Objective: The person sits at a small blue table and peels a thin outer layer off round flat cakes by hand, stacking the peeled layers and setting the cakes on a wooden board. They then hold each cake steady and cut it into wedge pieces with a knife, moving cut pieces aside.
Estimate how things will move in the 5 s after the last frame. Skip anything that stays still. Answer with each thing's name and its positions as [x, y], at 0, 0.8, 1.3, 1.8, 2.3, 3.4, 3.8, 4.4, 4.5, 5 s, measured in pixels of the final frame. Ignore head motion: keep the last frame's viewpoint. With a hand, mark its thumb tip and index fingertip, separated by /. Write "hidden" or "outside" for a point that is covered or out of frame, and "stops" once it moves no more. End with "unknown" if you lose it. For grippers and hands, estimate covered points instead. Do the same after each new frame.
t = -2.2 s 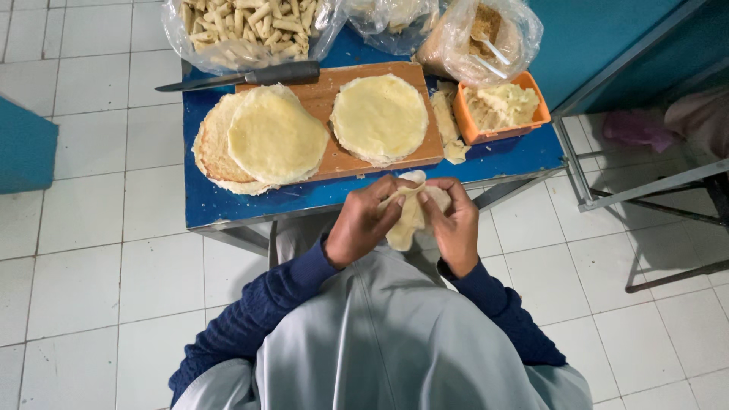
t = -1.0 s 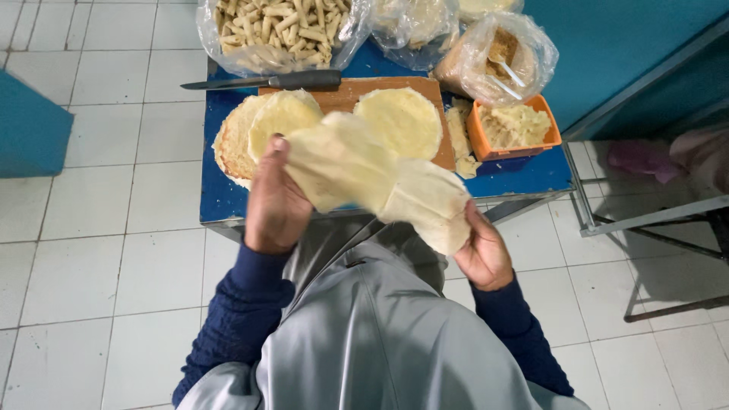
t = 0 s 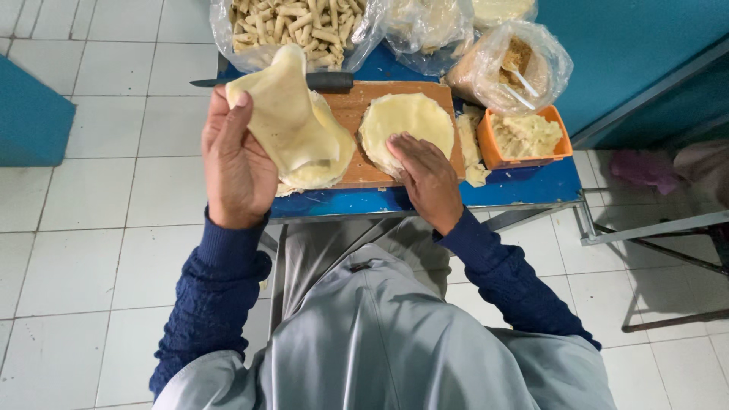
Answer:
thin round pastry sheet: [285, 114] [410, 120] [409, 132] stops
thin round pastry sheet: hidden hidden hidden hidden [312, 125] [400, 209] [409, 229] [404, 237] [409, 239] [429, 229]
thin round pastry sheet: hidden hidden hidden hidden [312, 124] [396, 206] [394, 217] [398, 234] [398, 238] [345, 220]
thin round pastry sheet: [328, 148] [328, 148] [328, 148] [328, 148] [311, 126] [396, 208] [395, 218] [400, 235] [400, 239] [348, 221]
left hand: [238, 95]/[245, 88] [398, 99]/[388, 83] [391, 110]/[386, 95] [239, 114]/[241, 108] [340, 182]/[313, 161] [386, 208]/[388, 208] [411, 225]/[407, 216] [395, 202]/[410, 191] [395, 202]/[409, 193] [300, 182]/[318, 167]
right hand: [400, 170]/[387, 141] [436, 108]/[443, 112] [438, 109]/[446, 109] [370, 149]/[369, 114] [340, 133]/[333, 122] [423, 214]/[421, 212] [419, 219]/[421, 221] [428, 218]/[407, 208] [422, 221]/[407, 209] [476, 216]/[456, 205]

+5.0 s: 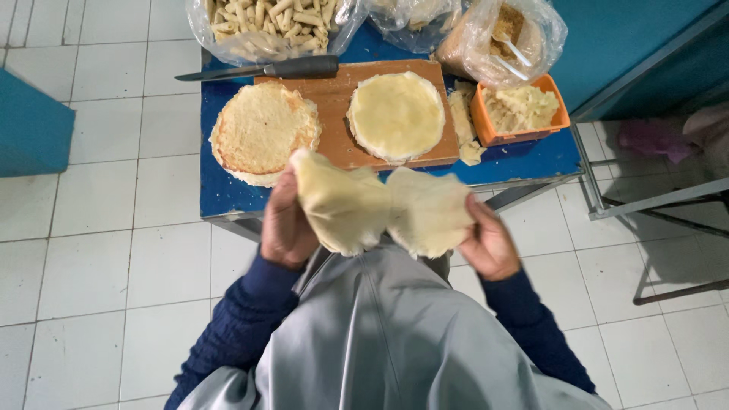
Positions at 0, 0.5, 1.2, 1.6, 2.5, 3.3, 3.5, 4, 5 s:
thin round pastry sheet: [428, 212] [398, 109] [398, 115] [398, 115] [398, 115] [398, 115] [398, 115] hidden hidden
thin round pastry sheet: [342, 207] [294, 191] [384, 198] [387, 222] [400, 221] [505, 153] [476, 67] [400, 116] hidden
thin round pastry sheet: [342, 207] [293, 190] [382, 198] [386, 222] [393, 224] [295, 181] [243, 157] [262, 104] [402, 122]
left hand: [294, 171]/[311, 156] [266, 171]/[265, 158] [376, 202]/[379, 192] [391, 211]/[390, 207] [386, 206]/[373, 194] [250, 172]/[270, 155] [200, 150]/[215, 121] [213, 102]/[245, 73] [374, 115]/[388, 74]
right hand: [476, 195]/[456, 186] [409, 135]/[391, 108] [378, 203]/[376, 174] [404, 205]/[386, 193] [439, 201]/[421, 194] [548, 155]/[536, 135] [488, 102]/[481, 97] [405, 162]/[387, 132] [423, 113]/[433, 95]

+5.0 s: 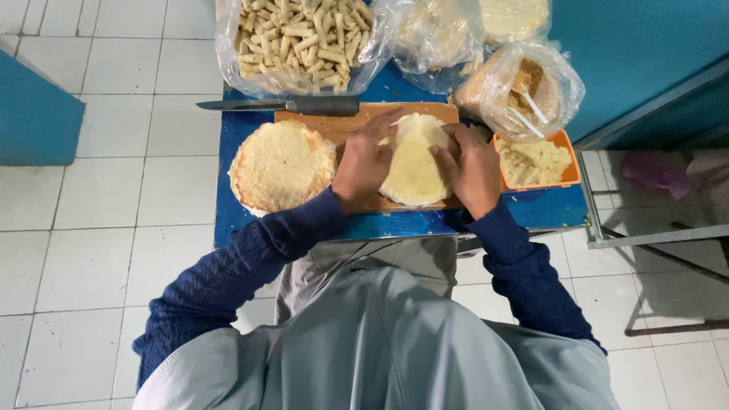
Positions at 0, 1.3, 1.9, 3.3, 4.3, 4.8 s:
black-handled kitchen knife: [284, 105] [333, 91] [431, 176] [431, 161] [433, 168] [436, 171]
left hand: [387, 146]/[405, 109] [444, 204]/[441, 167] [385, 148]/[402, 110] [390, 183]/[416, 150] [397, 183]/[421, 145] [396, 181]/[418, 142]
right hand: [435, 147]/[447, 131] [381, 109]/[380, 91] [457, 216]/[472, 205] [446, 197]/[451, 194] [455, 206]/[460, 201] [457, 216]/[464, 206]

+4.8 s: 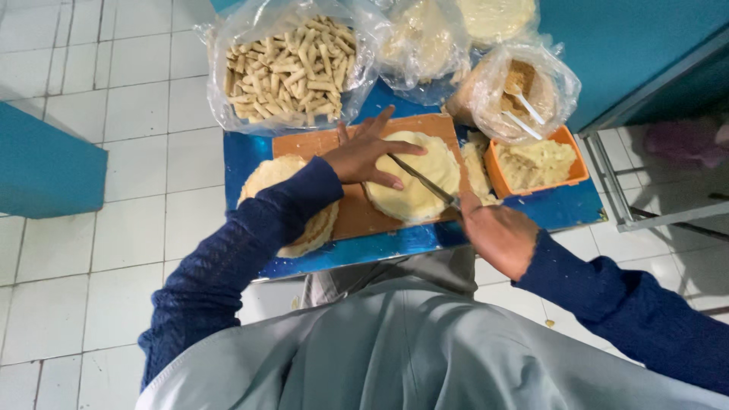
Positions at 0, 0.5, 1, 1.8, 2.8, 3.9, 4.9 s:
black-handled kitchen knife: [434, 188] [435, 198] [430, 195] [453, 216] [451, 215] [427, 189] [378, 90]
left hand: [402, 193]/[420, 152] [395, 194]/[417, 155] [393, 192]/[416, 151] [393, 186]/[411, 140] [374, 166]/[360, 158] [372, 171]/[401, 152] [381, 164]/[368, 150]
right hand: [468, 222]/[474, 211] [465, 234]/[478, 228] [456, 230]/[470, 225] [486, 260]/[501, 252] [484, 262]/[506, 253] [462, 215]/[465, 207] [407, 140]/[404, 120]

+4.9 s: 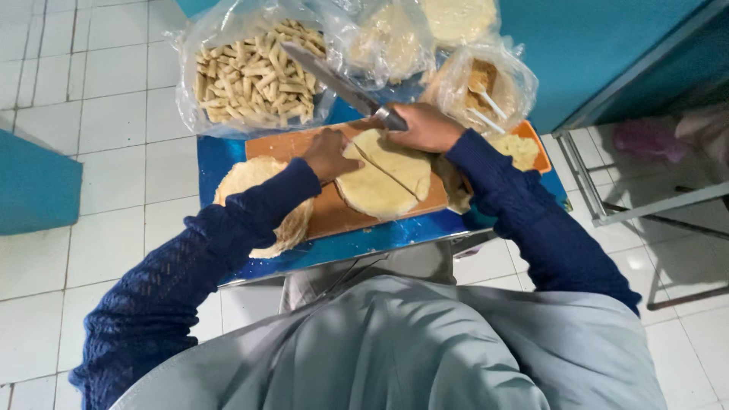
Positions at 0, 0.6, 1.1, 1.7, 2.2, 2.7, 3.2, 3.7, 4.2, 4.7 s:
black-handled kitchen knife: [352, 93] [335, 109] [364, 102] [406, 186] [426, 205] [424, 104] [349, 121] [350, 117] [393, 179] [395, 182]
left hand: [360, 167]/[347, 153] [359, 175]/[363, 148] [357, 168]/[345, 150] [357, 168]/[389, 151] [362, 168]/[391, 150] [369, 162]/[354, 142] [361, 175]/[358, 154] [360, 171]/[370, 148] [356, 165]/[347, 158] [358, 163]/[349, 154]
right hand: [383, 141]/[379, 122] [382, 159]/[374, 125] [392, 151]/[404, 121] [418, 211]/[435, 205] [452, 244]/[467, 237] [449, 164]/[460, 151] [389, 154]/[386, 140] [386, 148]/[389, 134] [405, 209]/[423, 208] [401, 204]/[417, 207]

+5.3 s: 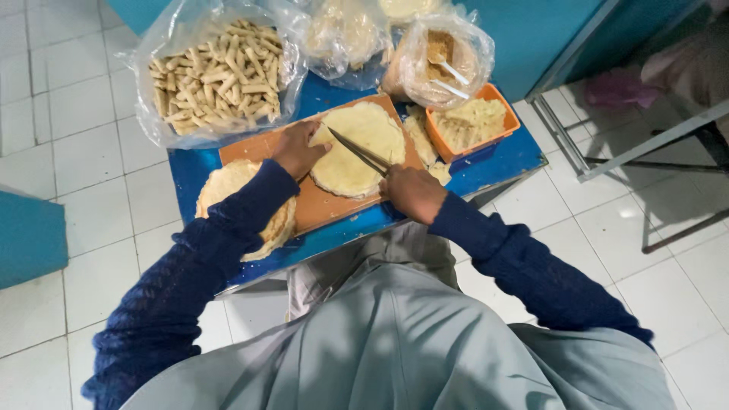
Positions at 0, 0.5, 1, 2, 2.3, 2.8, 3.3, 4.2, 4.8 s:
black-handled kitchen knife: [372, 162] [377, 166] [371, 161] [428, 131] [385, 185] [389, 195] [381, 186] [401, 203] [362, 109]
left hand: [331, 145]/[326, 129] [329, 147]/[328, 133] [324, 155]/[324, 145] [334, 157]/[311, 139] [325, 180]/[298, 140] [358, 183]/[377, 149] [357, 188]/[379, 152] [354, 180]/[376, 143] [350, 176]/[336, 158]
right hand: [383, 184]/[397, 186] [390, 189]/[401, 189] [388, 188]/[402, 187] [439, 169]/[452, 174] [401, 221]/[413, 214] [407, 228]/[426, 227] [387, 200]/[397, 199] [427, 239]/[445, 236] [393, 145]/[385, 122]

